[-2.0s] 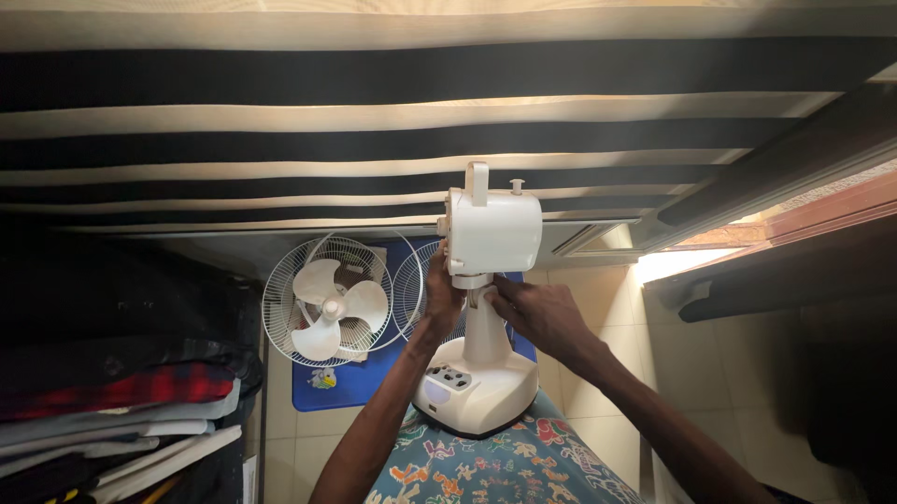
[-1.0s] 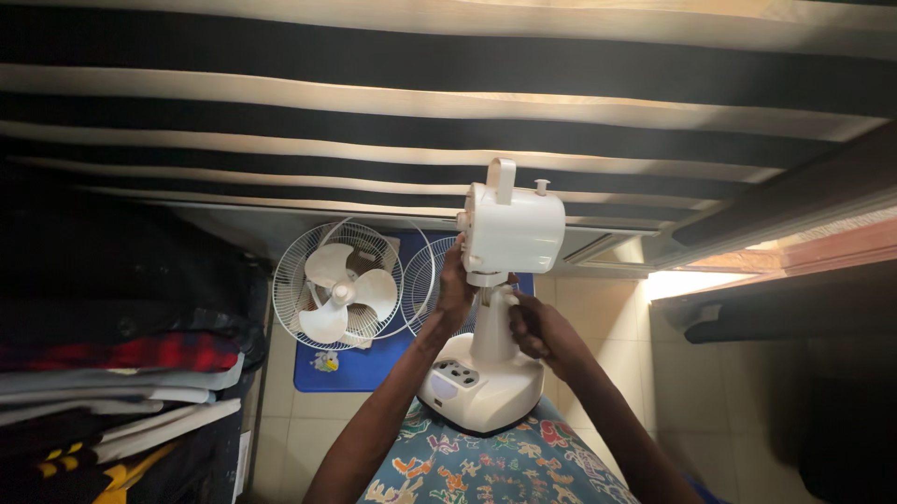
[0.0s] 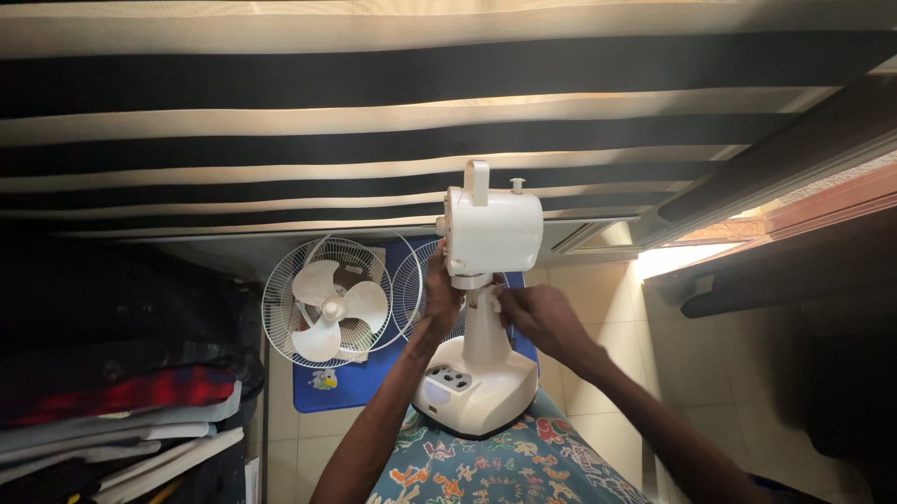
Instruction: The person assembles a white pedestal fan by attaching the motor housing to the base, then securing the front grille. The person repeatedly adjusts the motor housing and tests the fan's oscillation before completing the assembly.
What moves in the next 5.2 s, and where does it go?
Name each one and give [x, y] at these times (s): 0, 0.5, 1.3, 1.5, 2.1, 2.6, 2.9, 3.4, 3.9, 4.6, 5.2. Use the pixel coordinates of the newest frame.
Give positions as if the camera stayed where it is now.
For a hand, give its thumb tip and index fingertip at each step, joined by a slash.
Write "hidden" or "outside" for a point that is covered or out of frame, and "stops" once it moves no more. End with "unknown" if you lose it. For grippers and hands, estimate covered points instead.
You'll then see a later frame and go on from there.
left hand: [438, 243]/[474, 236] [444, 245]/[475, 240] [442, 244]/[474, 236] [444, 243]/[478, 242] [445, 243]/[481, 243] [443, 242]/[477, 239] [442, 243]/[477, 242] [441, 245]/[475, 241] [441, 245]/[474, 235] [420, 247]/[475, 246] [419, 258]/[461, 241]
right hand: [502, 292]/[509, 320] [502, 305]/[502, 291] [505, 290]/[507, 325] [508, 289]/[509, 328] [508, 290]/[510, 328] [508, 290]/[510, 324] [495, 301]/[510, 306] [502, 302]/[510, 303] [501, 282]/[507, 320] [496, 299]/[495, 305] [461, 321]/[484, 287]

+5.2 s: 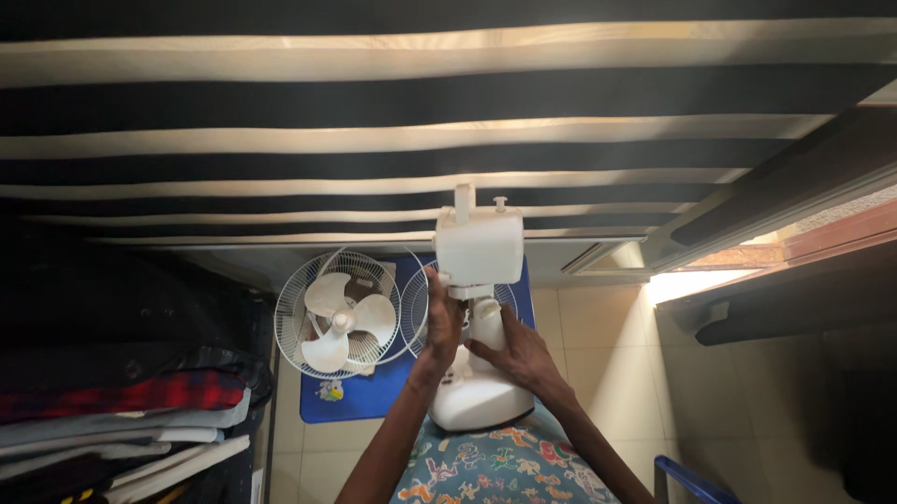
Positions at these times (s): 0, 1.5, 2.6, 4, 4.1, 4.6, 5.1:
white fan body (motor housing and base): [481, 308] [496, 240] [476, 306] [475, 316] stops
small white tilt-lock knob: hidden [444, 273] [451, 320] [445, 330] [445, 331] [456, 342] hidden
left hand: [424, 280]/[466, 263] [479, 270]/[460, 259] [460, 310]/[458, 307] [463, 331]/[461, 315] [462, 340]/[457, 317] [471, 344]/[461, 325] [458, 320]/[460, 329]
right hand: [466, 343]/[489, 309] [474, 285]/[473, 253] [463, 334]/[462, 326] [461, 345]/[457, 330] stops

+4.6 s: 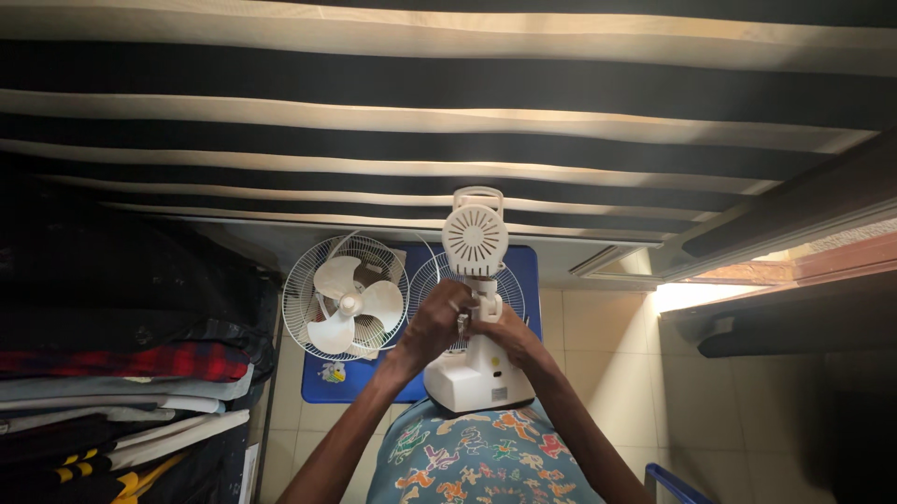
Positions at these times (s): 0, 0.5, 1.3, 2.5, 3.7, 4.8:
white fan body (motor housing and base): [482, 301] [479, 296] [475, 298] [472, 304] [469, 305] [460, 288]
left hand: [478, 325]/[469, 305] [465, 301]/[466, 311] [465, 304]/[478, 313] [464, 312]/[464, 305] [443, 325]/[446, 325] [465, 275]/[466, 273]
right hand: [466, 328]/[463, 311] [463, 327]/[462, 311] [456, 330]/[466, 295] [460, 344]/[464, 312] [459, 344]/[459, 321] [479, 350]/[484, 306]

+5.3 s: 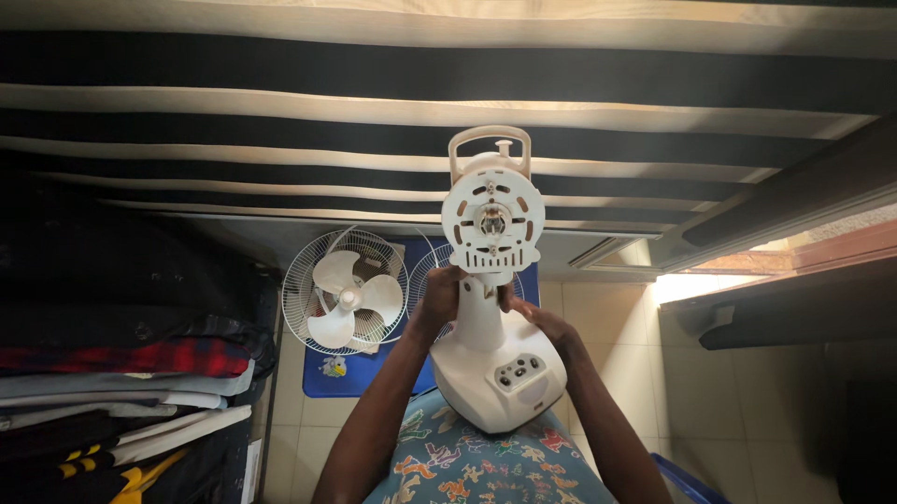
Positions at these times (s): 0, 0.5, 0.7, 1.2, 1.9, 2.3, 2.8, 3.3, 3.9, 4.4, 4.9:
white fan body (motor housing and base): [485, 287] [490, 282] [501, 275] [469, 256] [490, 257] [489, 263] [471, 274] stops
left hand: [466, 262]/[489, 267] [478, 257]/[495, 263] [444, 252]/[445, 239] [440, 283]/[429, 267] [449, 275]/[434, 256] [449, 276]/[432, 257] [443, 293]/[435, 280] [444, 295]/[433, 281] stops
right hand: [523, 304]/[494, 296] [510, 325]/[497, 298] [521, 312]/[516, 283] [493, 317]/[514, 261] [499, 309]/[527, 269] [496, 317]/[530, 268] [484, 325]/[510, 280] [486, 329]/[509, 285] stops

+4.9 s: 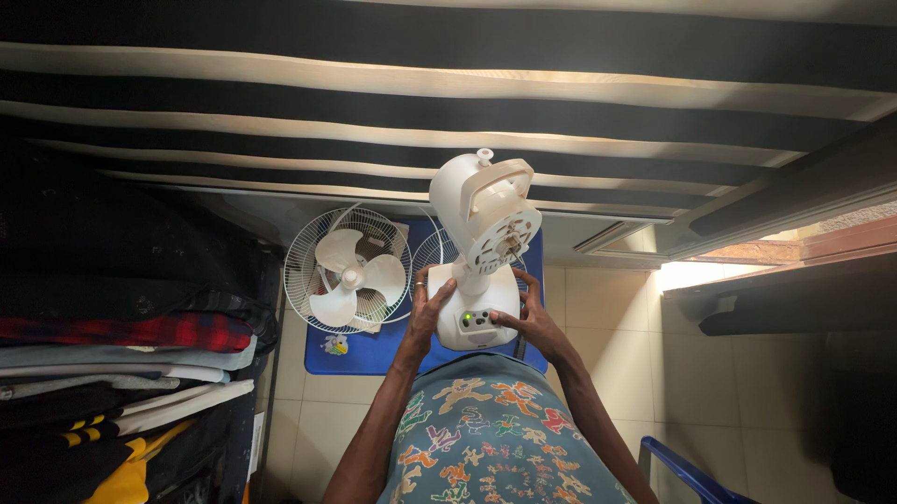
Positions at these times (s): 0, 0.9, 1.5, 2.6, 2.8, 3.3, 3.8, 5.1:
right hand: [493, 318]/[519, 272] [494, 320]/[519, 272] [493, 319]/[519, 272] [496, 318]/[520, 271] [495, 318]/[520, 272] [497, 320]/[521, 273] [496, 320]/[520, 274] [515, 294]/[520, 273]

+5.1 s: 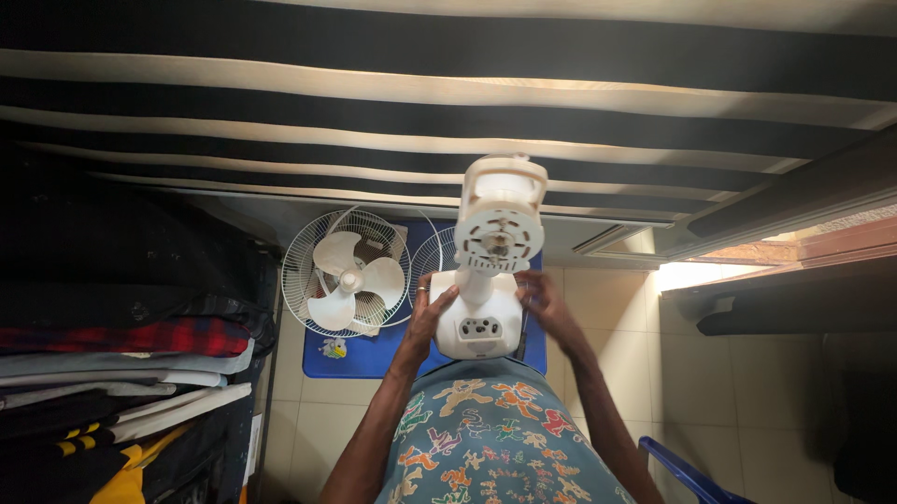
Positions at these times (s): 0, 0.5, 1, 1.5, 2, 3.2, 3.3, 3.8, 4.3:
white fan body (motor housing and base): [486, 272] [483, 282] [482, 282] [495, 261] [498, 270] [511, 276] [511, 278] [496, 284] [492, 269]
left hand: [452, 289]/[443, 275] [473, 307]/[484, 295] [473, 304]/[485, 291] [457, 297]/[424, 283] [458, 305]/[436, 290] [465, 310]/[456, 290] [466, 311]/[456, 289] [456, 313]/[449, 293] [457, 310]/[451, 296]
right hand: [516, 294]/[521, 273] [517, 180]/[501, 167] [511, 186]/[497, 169] [536, 177]/[526, 159] [521, 213]/[512, 196] [541, 262]/[539, 289] [539, 264]/[535, 286] [527, 269]/[526, 289] [511, 267]/[511, 252]

